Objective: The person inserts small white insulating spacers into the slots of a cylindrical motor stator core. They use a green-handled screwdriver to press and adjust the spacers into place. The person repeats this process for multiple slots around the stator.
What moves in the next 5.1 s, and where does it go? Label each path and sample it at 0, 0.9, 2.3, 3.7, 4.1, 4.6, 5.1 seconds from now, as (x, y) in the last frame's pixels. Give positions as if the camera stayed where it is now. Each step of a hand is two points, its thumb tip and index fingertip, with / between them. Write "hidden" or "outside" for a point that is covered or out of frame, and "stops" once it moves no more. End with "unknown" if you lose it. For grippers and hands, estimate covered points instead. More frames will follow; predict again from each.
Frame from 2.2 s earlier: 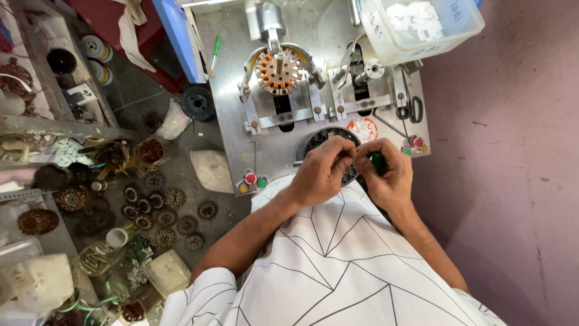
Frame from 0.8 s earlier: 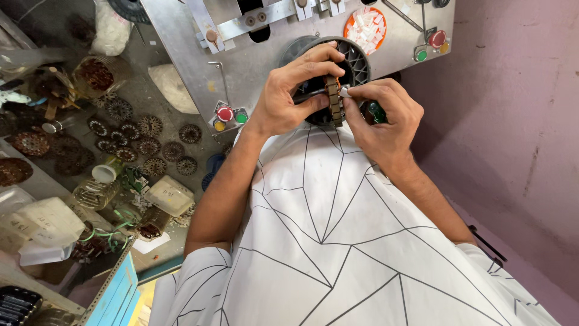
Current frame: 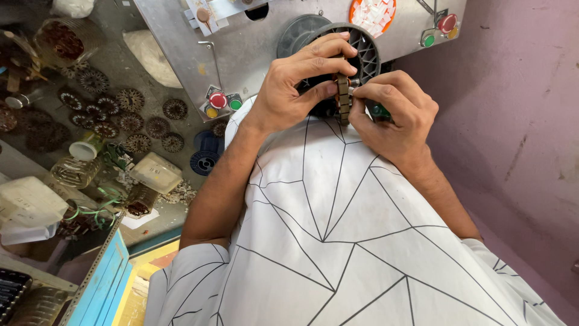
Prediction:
green-handled screwdriver: (380, 110) (382, 105) (385, 92) (384, 92) (383, 91) (423, 68) (419, 95)
copper-wound stator core with shaft: (343, 96) (342, 99) (332, 106) (333, 111) (336, 109) (343, 114) (348, 112)
left hand: (339, 91)/(350, 71) (341, 94)/(347, 75) (346, 138)/(347, 72) (347, 140)/(350, 79) (347, 139)/(350, 79) (334, 109)/(348, 84) (328, 103)/(344, 86)
right hand: (357, 95)/(360, 91) (357, 95)/(362, 89) (354, 105)/(358, 92) (357, 101)/(361, 92) (360, 96)/(363, 93) (418, 65)/(440, 25) (384, 94)/(456, 64)

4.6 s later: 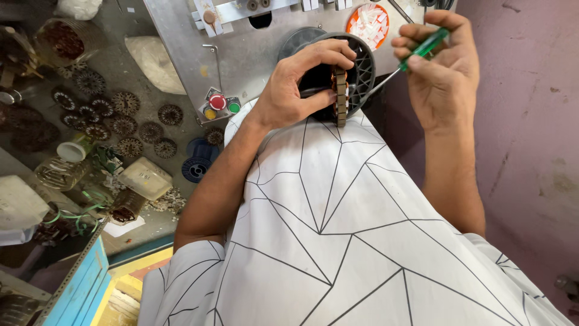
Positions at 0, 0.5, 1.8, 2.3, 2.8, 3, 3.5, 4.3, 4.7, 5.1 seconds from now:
green-handled screwdriver: (414, 56) (411, 78) (381, 78) (381, 77) (360, 82) (375, 75) (410, 67) (410, 84) (404, 89) (376, 115)
copper-wound stator core with shaft: (340, 93) (329, 94) (354, 88) (352, 86) (331, 86) (327, 77) (319, 71) (323, 73) (317, 71) (320, 66)
left hand: (331, 93)/(345, 68) (325, 89)/(341, 70) (347, 130)/(352, 60) (345, 132)/(353, 63) (347, 139)/(354, 47) (347, 127)/(348, 31) (341, 120)/(350, 24) (342, 119)/(364, 37) (338, 103)/(351, 40) (335, 92)/(354, 38)
right hand: (410, 52)/(429, 16) (379, 78)/(445, 48) (351, 90)/(357, 83) (352, 91)/(359, 84) (344, 90)/(349, 82) (358, 84)/(362, 71) (403, 67)/(437, 37) (387, 83)/(458, 59) (379, 85)/(456, 76) (354, 101)/(402, 116)

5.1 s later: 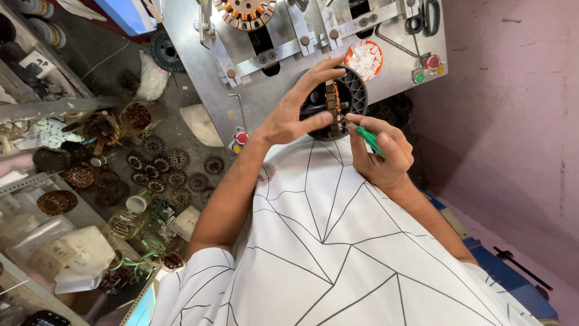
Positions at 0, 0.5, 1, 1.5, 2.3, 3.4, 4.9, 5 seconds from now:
green-handled screwdriver: (365, 135) (374, 127) (377, 107) (380, 89) (403, 62) (382, 74) (408, 91) (399, 105)
copper-wound stator core with shaft: (333, 105) (329, 107) (333, 103) (325, 107) (327, 107) (308, 127) stops
round stator with partial copper windings: (245, 6) (245, 6) (245, 6) (245, 6) (245, 6) (248, 23) (228, 5) (228, 5)
small white insulating spacer: hidden hidden hidden hidden hidden hidden (382, 80) (366, 97)
left hand: (333, 121)/(343, 76) (329, 116)/(337, 97) (328, 114)/(341, 95) (332, 112)/(338, 96) (324, 111)/(336, 80) (278, 56)/(258, 34) (301, 54)/(289, 38) (337, 98)/(329, 81)
right hand: (349, 126)/(380, 131) (356, 120)/(394, 128) (359, 106)/(392, 102) (358, 94)/(391, 71) (390, 57)/(387, 52) (369, 74)/(377, 72) (387, 83)/(388, 79) (376, 98)/(378, 92)

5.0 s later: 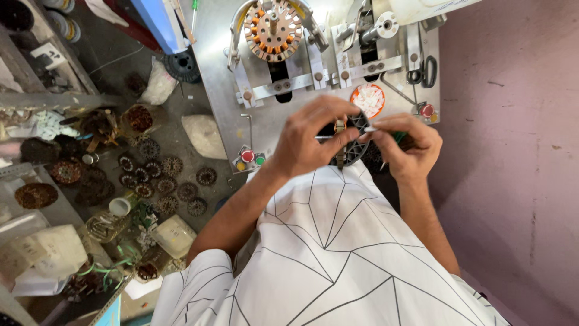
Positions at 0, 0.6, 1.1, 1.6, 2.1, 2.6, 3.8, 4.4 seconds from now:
green-handled screwdriver: (397, 139) (386, 157) (379, 150) (375, 160) (371, 158) (371, 160) (363, 149) (371, 139)
copper-wound stator core with shaft: (340, 136) (340, 136) (340, 136) (340, 136) (336, 130) (334, 127) (322, 125) (311, 130)
small white insulating spacer: (369, 129) (354, 146) (353, 144) (347, 151) (347, 142) (346, 142) (342, 140) (342, 147)
left hand: (347, 126)/(342, 111) (347, 145)/(348, 140) (348, 145)/(348, 138) (342, 154)/(342, 145) (325, 140)/(334, 114) (333, 145)/(341, 128) (334, 140)/(339, 129) (332, 148)/(341, 129)
right hand: (378, 131)/(380, 126) (356, 149)/(362, 141) (360, 143)/(363, 138) (349, 153)/(357, 146) (348, 145)/(354, 139) (348, 145)/(353, 140) (349, 146)/(348, 143) (344, 147)/(348, 139)

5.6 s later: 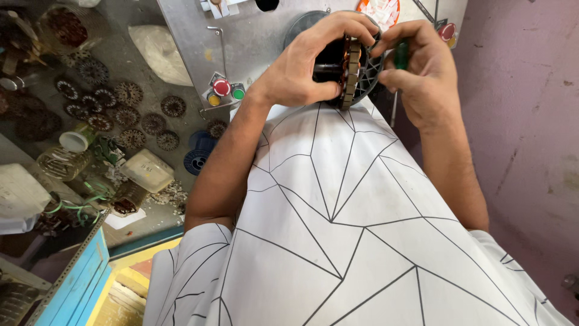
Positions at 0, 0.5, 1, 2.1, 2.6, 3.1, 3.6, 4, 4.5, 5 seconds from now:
green-handled screwdriver: (400, 65) (443, 66) (380, 105) (398, 101) (436, 64) (427, 48) (405, 64) (420, 16) (392, 18) (427, 45)
copper-wound stator core with shaft: (350, 72) (362, 64) (374, 56) (375, 58) (379, 60) (378, 70) (386, 70) (393, 71) (397, 66) (429, 74)
left hand: (342, 89)/(364, 42) (359, 100)/(375, 30) (343, 61)/(367, 31) (347, 69)/(367, 40) (347, 59)/(369, 36) (352, 60)/(364, 42) (352, 56)/(369, 37) (348, 55)/(369, 32) (343, 59)/(364, 32) (381, 50)/(398, 25)
right hand: (381, 74)/(393, 34) (419, 59)/(495, 41) (363, 90)/(380, 118) (379, 87)/(418, 115) (404, 53)/(461, 56) (400, 43)/(459, 32) (391, 56)/(428, 60) (413, 10)/(410, 0) (382, 16)/(386, 12) (406, 35)/(411, 30)

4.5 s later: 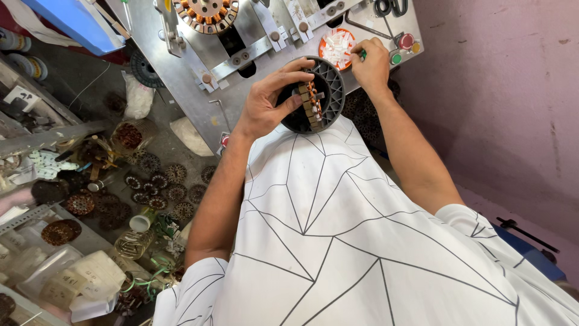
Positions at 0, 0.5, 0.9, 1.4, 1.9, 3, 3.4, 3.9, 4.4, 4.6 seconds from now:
green-handled screwdriver: (363, 55) (370, 72) (365, 102) (350, 101) (359, 111) (353, 115) (352, 115) (346, 115) (347, 113) (350, 114)
copper-wound stator core with shaft: (310, 100) (291, 104) (291, 104) (291, 104) (291, 104) (295, 108) (292, 109) stops
small white insulating spacer: hidden (337, 69) (327, 97) (320, 97) (322, 106) (321, 102) stops
left hand: (304, 101)/(311, 78) (319, 88)/(321, 69) (318, 98)/(318, 94) (313, 101)/(312, 93) (315, 110)/(312, 102) (311, 112)/(316, 87) (311, 114)/(313, 92) (310, 111)/(311, 92) stops
right hand: (353, 56)/(355, 52) (351, 70)/(353, 66) (332, 100)/(333, 90) (330, 94)/(330, 87) (324, 110)/(327, 98) (326, 105)/(328, 99) (326, 103)/(329, 101) (326, 104)/(324, 102) (327, 103)/(326, 102) (329, 103)/(330, 103)

